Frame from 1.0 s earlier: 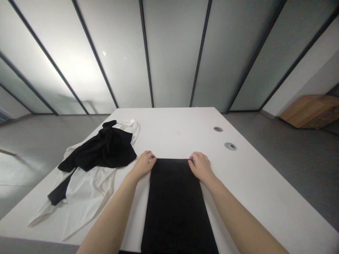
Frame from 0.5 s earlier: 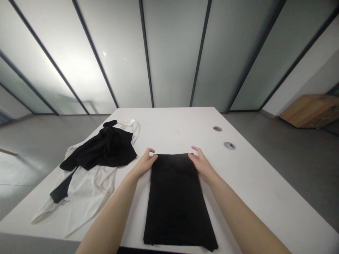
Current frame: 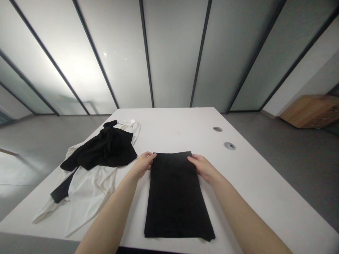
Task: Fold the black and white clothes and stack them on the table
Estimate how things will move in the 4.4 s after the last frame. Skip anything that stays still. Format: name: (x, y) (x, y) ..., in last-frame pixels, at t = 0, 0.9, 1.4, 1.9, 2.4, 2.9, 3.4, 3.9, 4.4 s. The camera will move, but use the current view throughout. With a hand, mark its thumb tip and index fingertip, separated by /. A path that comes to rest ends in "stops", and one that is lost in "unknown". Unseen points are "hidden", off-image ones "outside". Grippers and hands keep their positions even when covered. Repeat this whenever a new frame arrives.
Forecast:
plain black folded garment: (175, 189) (177, 171) (176, 177) (168, 163) (172, 159) (181, 163) (176, 173) (178, 167) (180, 169)
left hand: (158, 154)/(153, 156) (161, 158)/(157, 154) (165, 162)/(166, 157) (152, 151)/(151, 148) (174, 168)/(170, 178) (172, 170)/(171, 167) (155, 159)/(147, 156) (159, 160)/(153, 151) (163, 158)/(164, 158)
right hand: (184, 158)/(183, 158) (189, 156)/(187, 151) (186, 164)/(183, 159) (187, 157)/(184, 160) (186, 156)/(187, 156) (195, 159)/(191, 157) (194, 154)/(194, 155) (194, 153)/(193, 151) (194, 155)/(191, 157)

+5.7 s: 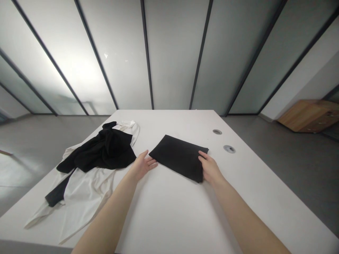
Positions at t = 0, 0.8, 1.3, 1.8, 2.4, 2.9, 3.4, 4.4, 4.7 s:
plain black folded garment: (179, 157) (169, 162) (172, 169) (172, 180) (170, 177) (170, 175) (171, 178) (172, 165) (172, 169)
left hand: (149, 150)/(154, 152) (160, 159)/(158, 152) (160, 160)/(157, 154) (160, 165)/(159, 169) (155, 158)/(153, 160) (155, 156)/(154, 158) (152, 152)/(162, 158) (160, 160)/(159, 160) (160, 156)/(158, 161)
right hand: (197, 157)/(197, 150) (175, 181)/(171, 170) (188, 164)/(190, 160) (182, 167)/(184, 166) (188, 160)/(180, 169) (188, 157)/(180, 159) (188, 157)/(179, 160) (182, 163)/(183, 161) (185, 159)/(186, 159)

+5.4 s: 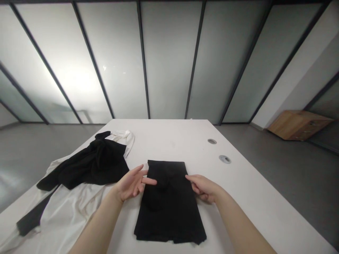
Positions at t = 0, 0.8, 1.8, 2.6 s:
plain black folded garment: (168, 198) (169, 183) (166, 179) (169, 218)
left hand: (146, 167)/(154, 173) (147, 164)/(154, 168) (148, 176)/(149, 170) (149, 186)/(145, 179)
right hand: (185, 176)/(191, 187) (190, 165)/(182, 171) (184, 177)/(179, 166) unknown

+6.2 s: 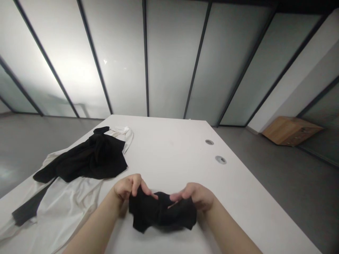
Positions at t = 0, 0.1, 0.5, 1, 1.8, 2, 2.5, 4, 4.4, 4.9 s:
plain black folded garment: (163, 211) (161, 199) (164, 183) (162, 180) (164, 160) (164, 160) (164, 166) (218, 164) (226, 163) (228, 163)
left hand: (140, 187)/(139, 183) (146, 178)/(149, 171) (144, 170)/(147, 165) (150, 165)/(150, 160) (150, 175)/(152, 168) (145, 171)/(149, 169) (149, 185)/(148, 184) (158, 180)/(152, 190) (157, 177)/(157, 183) (149, 177)/(150, 168)
right hand: (186, 198)/(179, 190) (180, 181)/(174, 170) (181, 171)/(177, 166) (177, 168)/(173, 164) (175, 179)/(174, 171) (179, 177)/(175, 175) (178, 173)/(182, 185) (198, 170)/(204, 168) (210, 170)/(212, 163) (202, 169)/(208, 165)

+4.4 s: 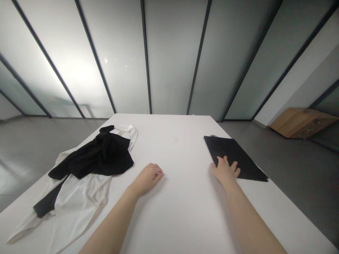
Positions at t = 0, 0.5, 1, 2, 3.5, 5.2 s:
black T-shirt with pink print: (99, 156) (99, 156) (99, 156) (136, 166) (169, 178) (180, 172)
left hand: (163, 173)/(163, 178) (155, 172)/(155, 165) (128, 154)/(117, 147) (169, 178)/(172, 162) (161, 182)/(155, 186) (155, 171)/(149, 169)
right hand: (216, 165)/(217, 158) (207, 164)/(213, 160) (199, 162)/(200, 157) (181, 178)/(178, 180) (186, 167)/(183, 172) (215, 155)/(216, 147)

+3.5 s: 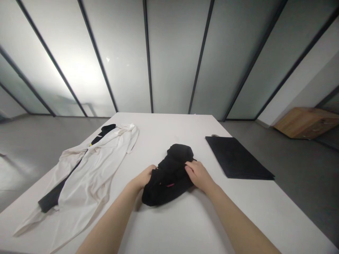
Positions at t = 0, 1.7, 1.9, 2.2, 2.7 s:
black T-shirt with pink print: (169, 176) (181, 171) (180, 172) (177, 171) (191, 170)
left hand: (162, 180)/(156, 184) (156, 169)/(150, 167) (149, 170)/(146, 169) (147, 159)/(149, 161) (162, 179)/(160, 174)
right hand: (186, 166)/(183, 171) (217, 154)/(217, 147) unknown

